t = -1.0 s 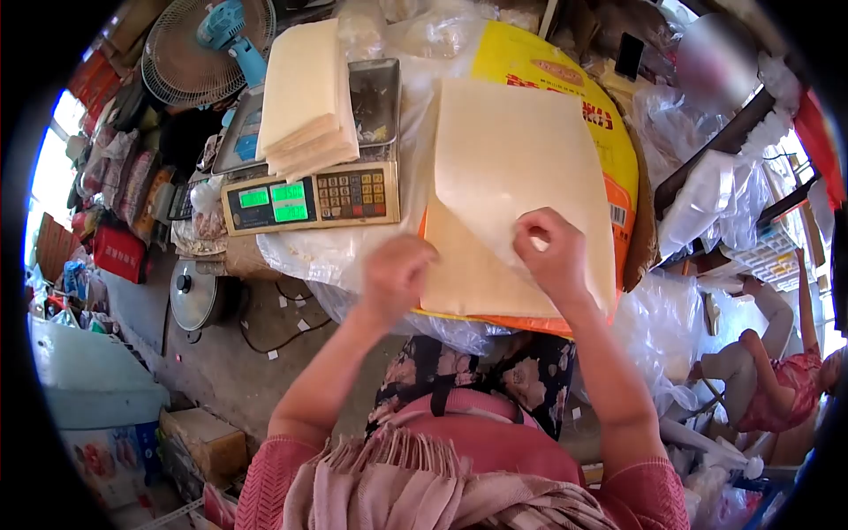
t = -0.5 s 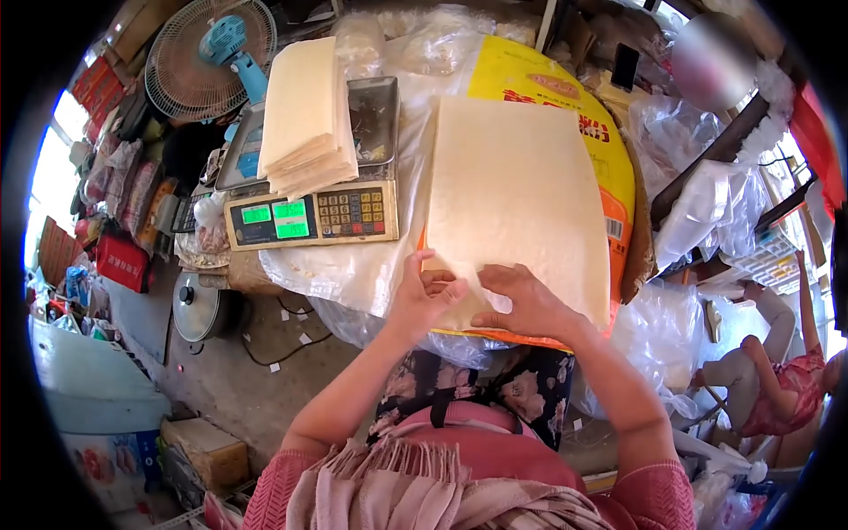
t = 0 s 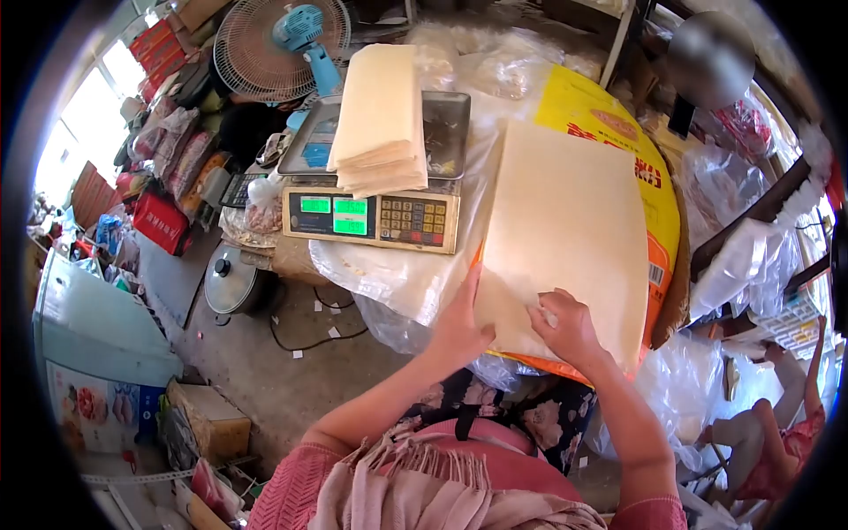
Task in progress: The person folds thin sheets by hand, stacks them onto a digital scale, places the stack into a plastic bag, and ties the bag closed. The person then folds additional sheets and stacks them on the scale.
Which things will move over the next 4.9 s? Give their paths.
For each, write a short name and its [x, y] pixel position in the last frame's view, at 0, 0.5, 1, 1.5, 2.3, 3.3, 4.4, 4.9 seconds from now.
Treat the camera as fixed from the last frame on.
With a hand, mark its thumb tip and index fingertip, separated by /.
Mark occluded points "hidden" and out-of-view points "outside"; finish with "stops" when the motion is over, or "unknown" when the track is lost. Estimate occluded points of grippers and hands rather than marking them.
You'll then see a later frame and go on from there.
thin cream sheet: [567, 238] [658, 151] [743, 154] [601, 262] [586, 231] [568, 252] [573, 214] [479, 130]
left hand: [493, 323]/[481, 267] [502, 328]/[514, 309] [502, 330]/[514, 312] [492, 310]/[524, 284] [520, 283]/[511, 234] [482, 301]/[491, 278] [545, 265]/[537, 225] [457, 179]/[427, 110]
right hand: [531, 314]/[540, 310] [686, 203]/[693, 204] unknown

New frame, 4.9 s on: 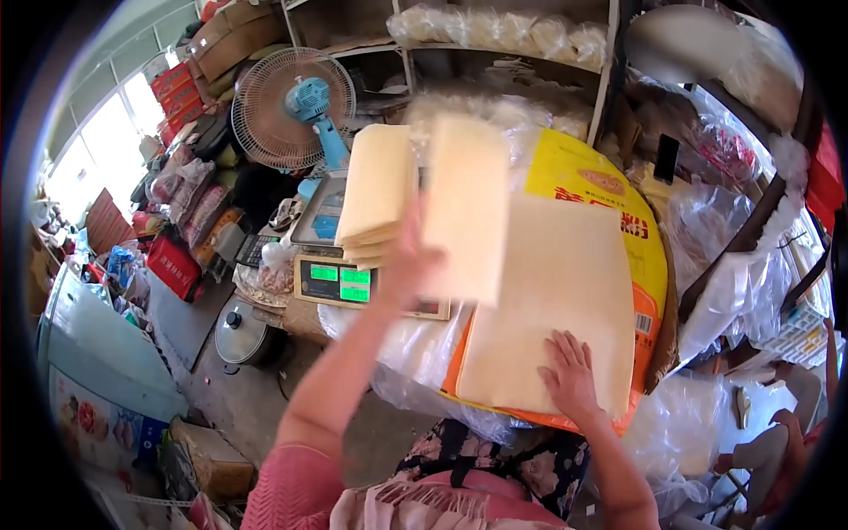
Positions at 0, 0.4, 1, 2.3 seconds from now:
thin cream sheet: [464, 209] [366, 175] [380, 202] [386, 189]
left hand: [444, 256]/[417, 194] [384, 152]/[367, 132] [426, 183]/[412, 173] [486, 357]/[508, 341]
right hand: [541, 371]/[550, 341] [546, 370]/[550, 344] [529, 383]/[530, 362] [541, 415]/[535, 404]

